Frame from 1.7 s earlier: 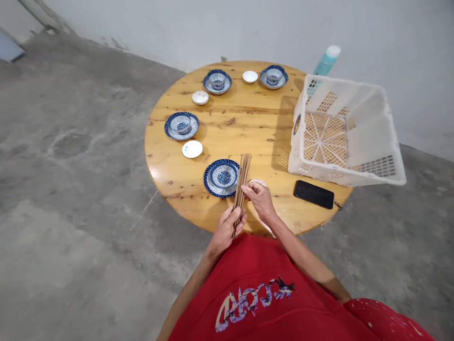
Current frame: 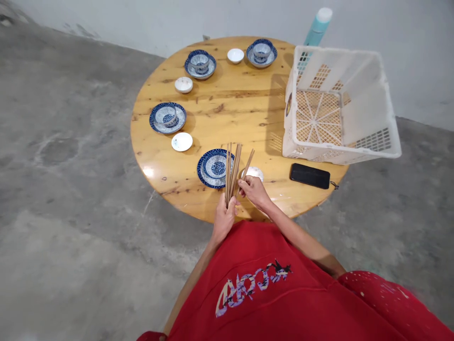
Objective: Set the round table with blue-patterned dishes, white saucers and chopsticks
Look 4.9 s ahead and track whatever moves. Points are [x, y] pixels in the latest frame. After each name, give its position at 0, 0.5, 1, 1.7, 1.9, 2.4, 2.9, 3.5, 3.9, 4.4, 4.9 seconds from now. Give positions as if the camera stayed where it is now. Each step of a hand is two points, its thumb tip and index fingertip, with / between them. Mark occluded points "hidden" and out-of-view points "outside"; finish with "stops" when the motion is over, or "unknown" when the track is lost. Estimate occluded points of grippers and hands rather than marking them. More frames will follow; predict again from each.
bundle of wooden chopsticks: [231, 177] [232, 181] [233, 182] [219, 179] [215, 181] [214, 184] [213, 183] [213, 184] [214, 184] [224, 186] [221, 191]
pair of wooden chopsticks: [244, 175] [246, 177] [249, 176] [259, 173] [256, 172] [249, 178] stops
left hand: [235, 198]/[236, 201] [237, 200]/[238, 202] [240, 201]/[239, 205] [227, 199]/[229, 202] [223, 200]/[225, 204] [222, 201]/[224, 204] [222, 201]/[224, 205] [222, 201]/[223, 205] [222, 201]/[223, 205] [232, 199]/[233, 200] [227, 206]/[230, 205]
right hand: [237, 180]/[241, 188] [240, 177]/[242, 183] [243, 176]/[245, 182] [254, 166]/[257, 173] [253, 169]/[255, 174] [247, 175]/[249, 178] [248, 175]/[253, 182] [249, 177]/[252, 180] [249, 177]/[252, 181] [228, 175]/[232, 183] [220, 186]/[228, 191]

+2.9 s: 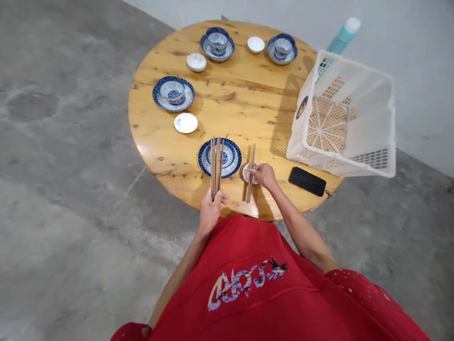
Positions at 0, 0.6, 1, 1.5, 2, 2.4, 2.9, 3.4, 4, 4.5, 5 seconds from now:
bundle of wooden chopsticks: [216, 171] [216, 172] [216, 172] [229, 176] [225, 181] [208, 183] [149, 199] [149, 230] [137, 202] [74, 210] [104, 162]
pair of wooden chopsticks: hidden hidden hidden hidden hidden [217, 185] [224, 197] [222, 185] [179, 199] [95, 198] [122, 152]
left hand: [222, 191]/[223, 195] [222, 191]/[222, 196] [222, 191]/[222, 196] [235, 191]/[236, 193] [229, 197]/[231, 197] [211, 201]/[217, 203] [166, 212]/[172, 212] [174, 243]/[178, 243] [147, 225]/[158, 225] [75, 238]/[93, 236] [98, 183]/[110, 190]
right hand: [249, 170]/[253, 178] [250, 172]/[252, 176] [250, 173]/[252, 177] [237, 165]/[238, 175] [227, 175]/[232, 182] [213, 182]/[221, 190] [217, 200]/[213, 198] [217, 187]/[218, 189] [173, 196]/[184, 198] [84, 196]/[105, 199] [115, 148]/[127, 155]

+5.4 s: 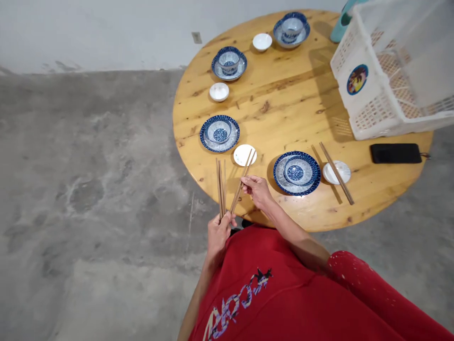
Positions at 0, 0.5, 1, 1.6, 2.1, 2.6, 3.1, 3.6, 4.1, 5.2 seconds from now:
bundle of wooden chopsticks: [221, 193] [224, 177] [218, 170] [224, 166] [229, 166] [216, 162] [199, 165] [195, 161] [202, 154] [197, 155]
pair of wooden chopsticks: [242, 182] [241, 168] [232, 164] [238, 161] [244, 158] stops
left hand: [230, 212]/[234, 217] [224, 195]/[227, 202] [212, 186]/[212, 194] [221, 182]/[220, 190] [229, 178]/[227, 187] [214, 176]/[215, 186] [198, 178]/[204, 181] [195, 177]/[201, 180] [197, 174]/[207, 178] [194, 174]/[201, 177]
right hand: [240, 178]/[243, 183] [239, 165]/[240, 171] [228, 158]/[232, 163] [234, 159]/[236, 162] [242, 158]/[240, 161] [241, 158]/[239, 161] [241, 157]/[239, 162] [247, 160]/[246, 166] [234, 169]/[233, 173] [241, 176]/[238, 181]

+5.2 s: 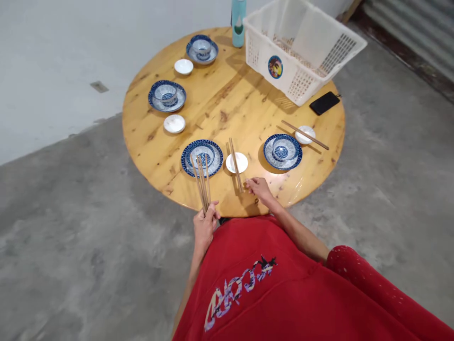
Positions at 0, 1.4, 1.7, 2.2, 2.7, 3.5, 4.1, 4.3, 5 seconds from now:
bundle of wooden chopsticks: [204, 187] [215, 188] [218, 190] [219, 190] [219, 191] [219, 188] [218, 187] [218, 190] [238, 182]
left hand: [215, 204]/[218, 203] [232, 202]/[228, 202] [236, 202]/[231, 203] [237, 201]/[232, 203] [237, 200]/[233, 203] [237, 200]/[232, 203] [235, 200]/[232, 202] [233, 202]/[231, 204] [251, 195]/[252, 196]
right hand: [247, 180]/[247, 186] [324, 143]/[325, 138] [319, 143]/[320, 139] [318, 143]/[314, 144] [318, 144]/[315, 144] [316, 145]/[314, 145] [318, 145]/[318, 144] [319, 145]/[321, 142] [261, 174]/[258, 179]

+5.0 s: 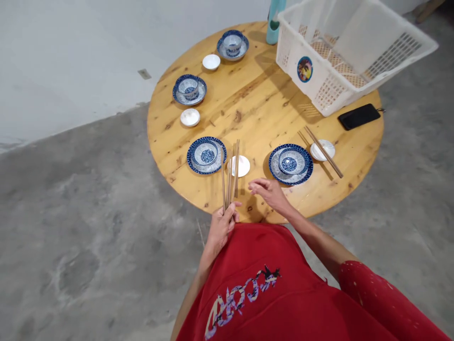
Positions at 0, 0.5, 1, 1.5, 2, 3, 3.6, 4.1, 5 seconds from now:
bundle of wooden chopsticks: [228, 188] [217, 204] [164, 218] [109, 249] [88, 220] [105, 124] [117, 113] [159, 108] [166, 77]
pair of wooden chopsticks: hidden hidden [165, 218] [125, 172] [131, 149] [104, 118] [111, 106] [159, 98] [182, 112]
left hand: [236, 204]/[241, 204] [227, 220]/[236, 221] [172, 234]/[188, 234] [119, 258]/[140, 250] [95, 228]/[115, 226] [91, 134]/[108, 148] [99, 120]/[110, 131] [144, 112]/[143, 120] [151, 76]/[150, 86]
right hand: [252, 185]/[250, 189] [218, 205]/[227, 210] [170, 217]/[182, 220] [142, 170]/[150, 171] [144, 153]/[151, 160] [112, 122]/[120, 131] [118, 111]/[124, 120] [160, 104]/[160, 110] [179, 116]/[179, 122]

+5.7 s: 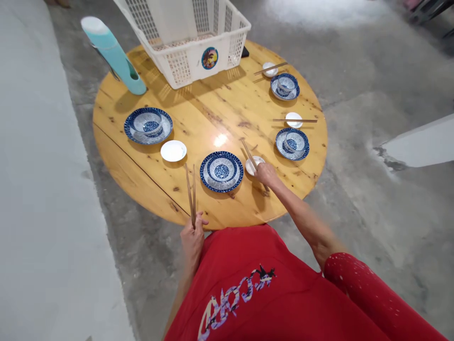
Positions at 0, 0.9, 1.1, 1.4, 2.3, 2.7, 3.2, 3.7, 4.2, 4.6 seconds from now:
bundle of wooden chopsticks: [192, 199] [190, 201] [190, 201] [191, 202] [194, 207] [215, 188] [213, 199] [209, 193] [207, 189] [214, 185]
left hand: [200, 217]/[207, 222] [199, 219]/[206, 222] [200, 219]/[207, 223] [200, 222]/[207, 225] [203, 224]/[211, 230] [217, 211]/[225, 214] [216, 221]/[227, 224] [171, 230]/[176, 221] [201, 219]/[199, 209] [205, 212]/[204, 208]

